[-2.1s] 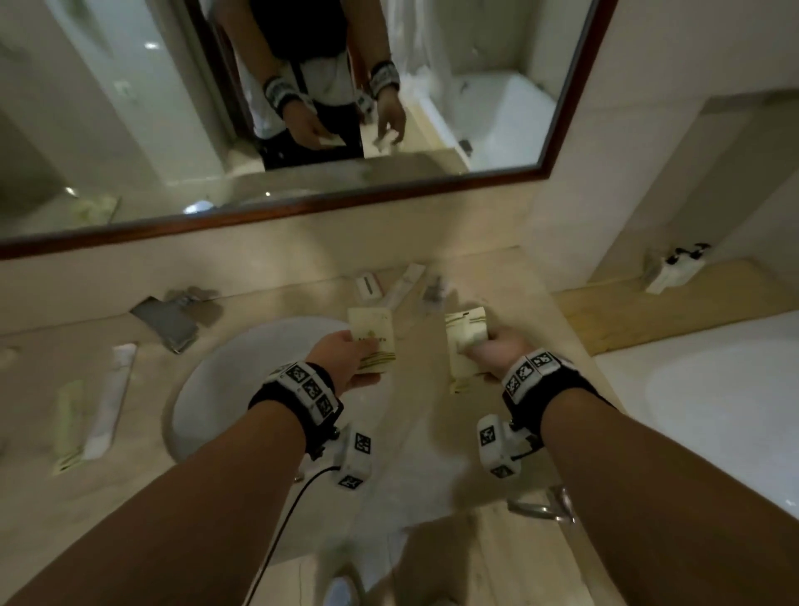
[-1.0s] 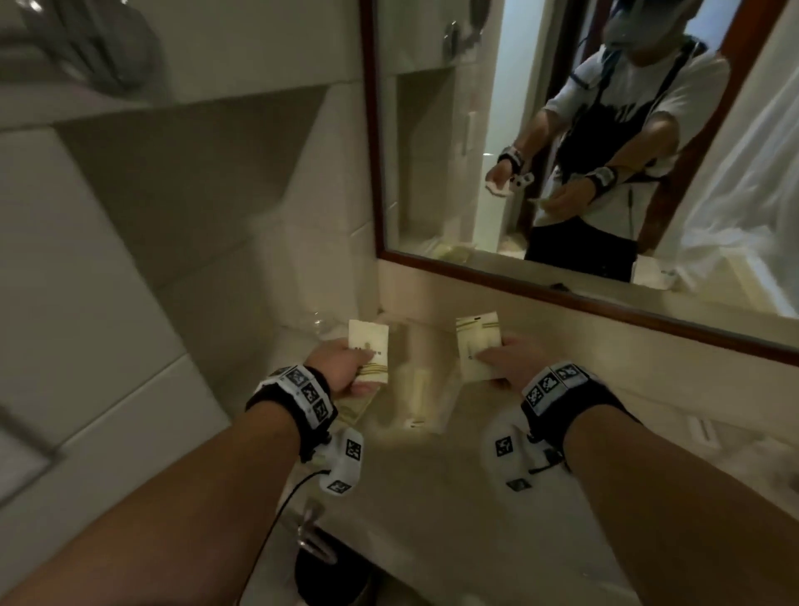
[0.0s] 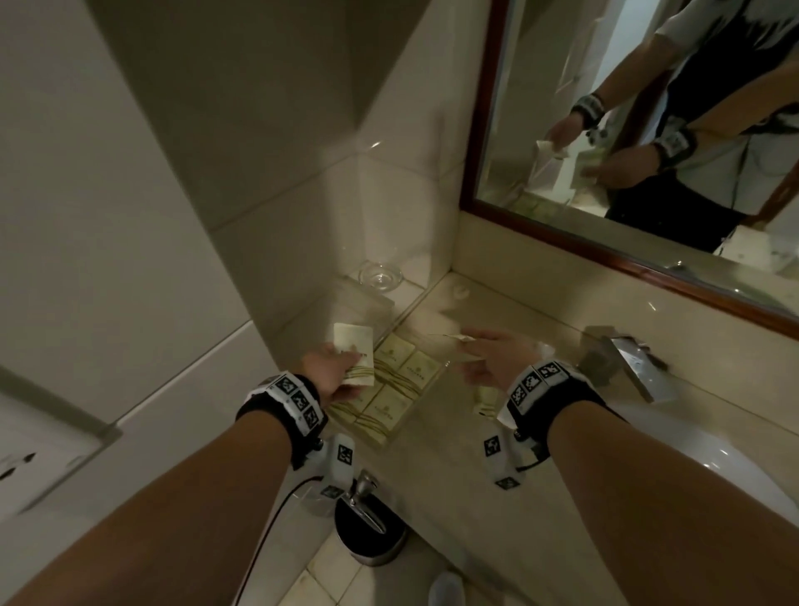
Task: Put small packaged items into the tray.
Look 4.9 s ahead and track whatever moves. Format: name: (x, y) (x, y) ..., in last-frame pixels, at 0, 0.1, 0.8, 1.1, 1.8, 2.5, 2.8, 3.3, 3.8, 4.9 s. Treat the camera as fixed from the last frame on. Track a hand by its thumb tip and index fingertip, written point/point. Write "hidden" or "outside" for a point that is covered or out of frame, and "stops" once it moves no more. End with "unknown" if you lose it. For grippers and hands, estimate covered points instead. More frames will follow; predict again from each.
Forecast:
small cream sachet with stripes: (355, 352) (359, 352) (366, 375) (380, 352) (392, 341) (395, 345) (393, 343) (387, 339) stops
small cream sachet with stripes: (462, 339) (455, 327) (444, 335) (440, 334) (436, 335) (440, 332) (399, 337) (366, 367) (353, 379) (362, 379)
left hand: (360, 356)/(355, 357) (361, 362)/(360, 357) (362, 388)/(354, 378) (373, 359)/(370, 358) (376, 355)/(372, 327) (382, 364)/(381, 347) (371, 322)/(381, 348) (358, 378)/(356, 375) (338, 410)/(344, 416) (346, 357)/(359, 376)
right hand: (465, 348)/(462, 335) (467, 341)/(467, 332) (454, 338)/(451, 345) (449, 338)/(448, 343) (447, 341)/(445, 345) (450, 338)/(447, 343) (414, 337)/(408, 326) (382, 357)/(385, 353) (378, 367)/(373, 365) (382, 379)/(372, 386)

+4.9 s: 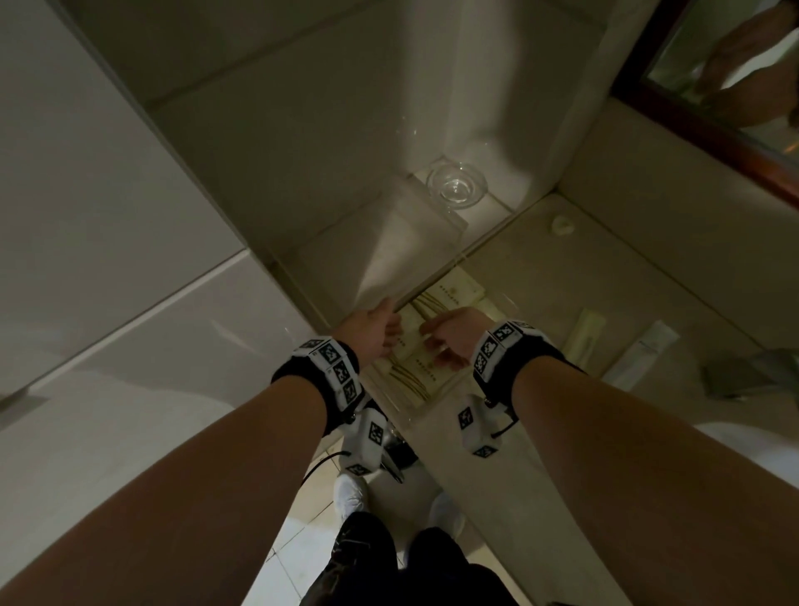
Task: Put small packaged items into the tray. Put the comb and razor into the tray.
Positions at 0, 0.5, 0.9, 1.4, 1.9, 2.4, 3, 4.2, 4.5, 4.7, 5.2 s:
left hand: (391, 296)/(405, 323) (398, 254)/(416, 287) (556, 194)/(559, 246) (688, 319)/(670, 392) outside outside outside outside outside outside outside
right hand: (433, 331)/(418, 337) (459, 294)/(458, 300) (664, 284)/(650, 292) outside outside outside unknown

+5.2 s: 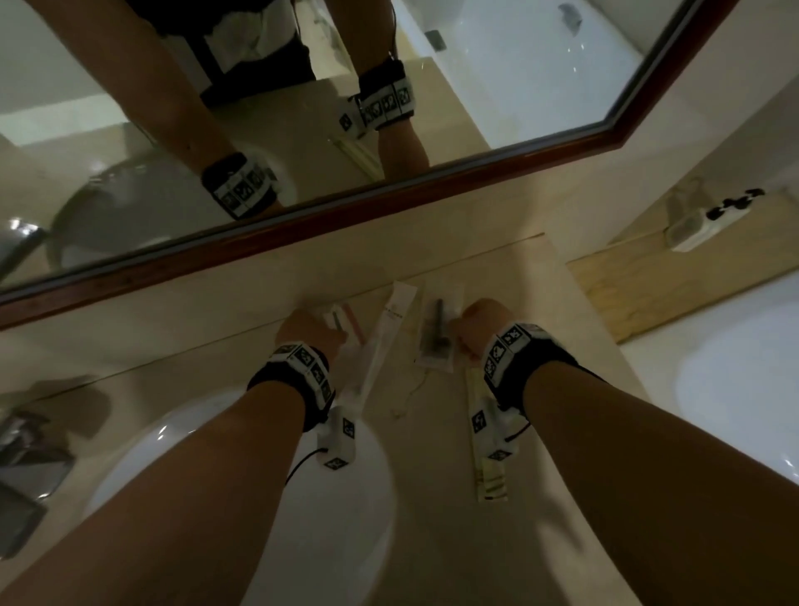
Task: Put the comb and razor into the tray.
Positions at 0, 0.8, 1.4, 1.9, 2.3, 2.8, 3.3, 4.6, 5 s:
small white packet with red stripe: (342, 325) (295, 332) (272, 357) (140, 478) outside outside outside outside outside
razor in translucent packet: (438, 327) (429, 332) (410, 326) (296, 362) (201, 563) outside outside outside outside
left hand: (348, 330)/(321, 326) (305, 337)/(312, 338) (251, 383)/(255, 363) (105, 536)/(109, 467) outside outside unknown
right hand: (444, 326)/(458, 335) (442, 343)/(445, 343) (408, 338)/(416, 333) (311, 412)/(305, 396) outside outside outside outside outside

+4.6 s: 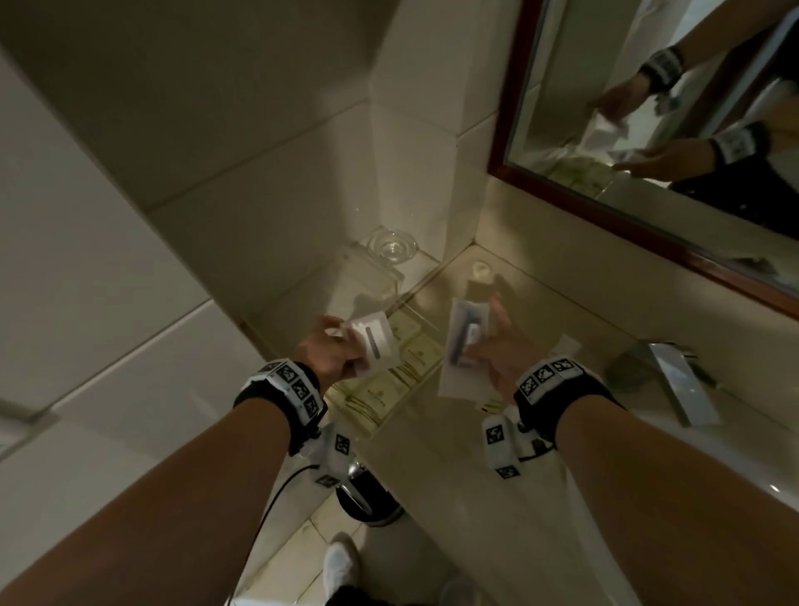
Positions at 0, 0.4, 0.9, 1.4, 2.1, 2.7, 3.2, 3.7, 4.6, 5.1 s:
small white packet with red stripe: (373, 342) (363, 328) (370, 332) (395, 347) (422, 343) (421, 346) (410, 335) stops
razor in translucent packet: (467, 347) (455, 350) (463, 361) (483, 377) (486, 393) (478, 396) (442, 364) (385, 367) (380, 397) (380, 397)
left hand: (363, 347)/(347, 327) (351, 332)/(355, 318) (356, 332)/(355, 333) (377, 344)/(379, 348) (405, 338)/(406, 340) (401, 331)/(413, 332) (395, 332)/(395, 342) (363, 388)/(361, 377) (348, 380)/(344, 390) (382, 401)/(394, 374)
right hand: (463, 355)/(483, 301) (452, 333)/(466, 317) (474, 341)/(477, 335) (490, 348)/(490, 354) (501, 365)/(502, 362) (493, 368)/(493, 366) (467, 347)/(467, 338) (409, 346)/(415, 347) (423, 361)/(417, 360) (395, 370)/(392, 339)

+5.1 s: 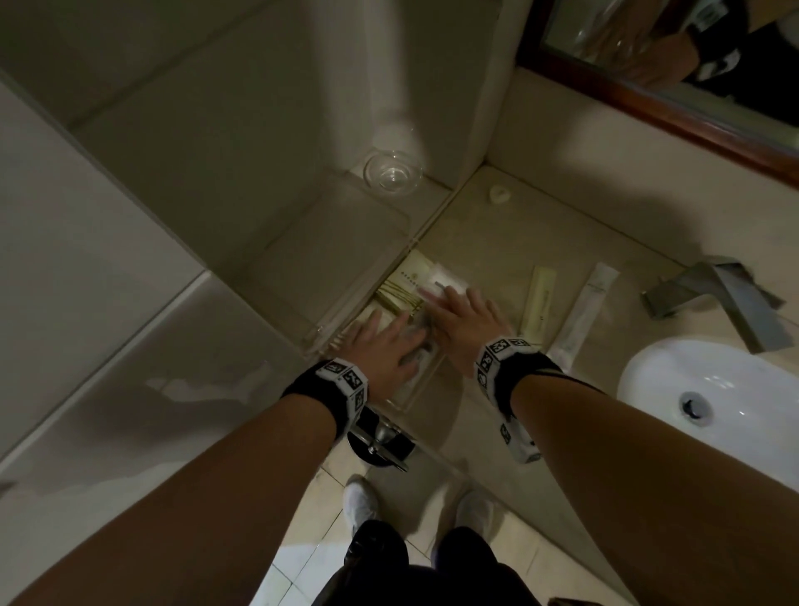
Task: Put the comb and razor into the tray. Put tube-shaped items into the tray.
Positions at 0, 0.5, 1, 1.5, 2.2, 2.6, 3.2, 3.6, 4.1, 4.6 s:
left hand: (419, 362)/(425, 328) (415, 337)/(410, 293) (422, 334)/(405, 297) (428, 321)/(415, 283) (428, 320)/(414, 283) (428, 291)/(416, 261) (540, 147)/(535, 187) outside/(775, 250) outside outside
right hand: (429, 325)/(420, 288) (441, 313)/(428, 280) (450, 321)/(435, 284) (433, 319)/(425, 284) (434, 314)/(428, 285) (461, 290)/(456, 266) (691, 236)/(684, 227) outside outside outside

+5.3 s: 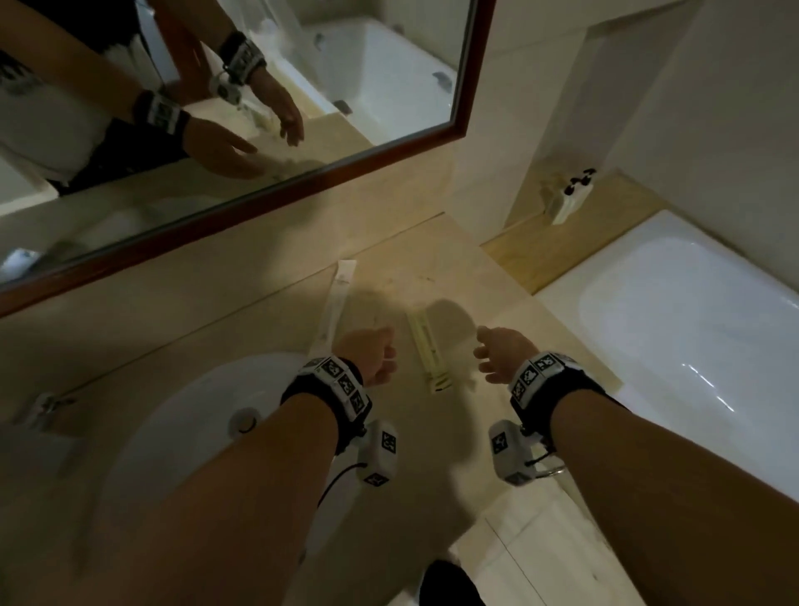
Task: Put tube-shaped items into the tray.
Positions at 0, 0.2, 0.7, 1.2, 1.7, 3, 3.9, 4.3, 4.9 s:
long cream comb packet: (429, 350) (429, 350) (429, 350) (439, 350) (354, 316) outside outside outside outside
left hand: (395, 327)/(397, 345) (409, 322)/(410, 342) (424, 313)/(426, 336) (434, 327)/(448, 346) (279, 337)/(291, 347) outside outside outside unknown
right hand: (478, 334)/(474, 348) (470, 328)/(466, 338) (451, 314)/(451, 328) (441, 339)/(441, 349) (362, 318)/(358, 317) outside outside outside outside

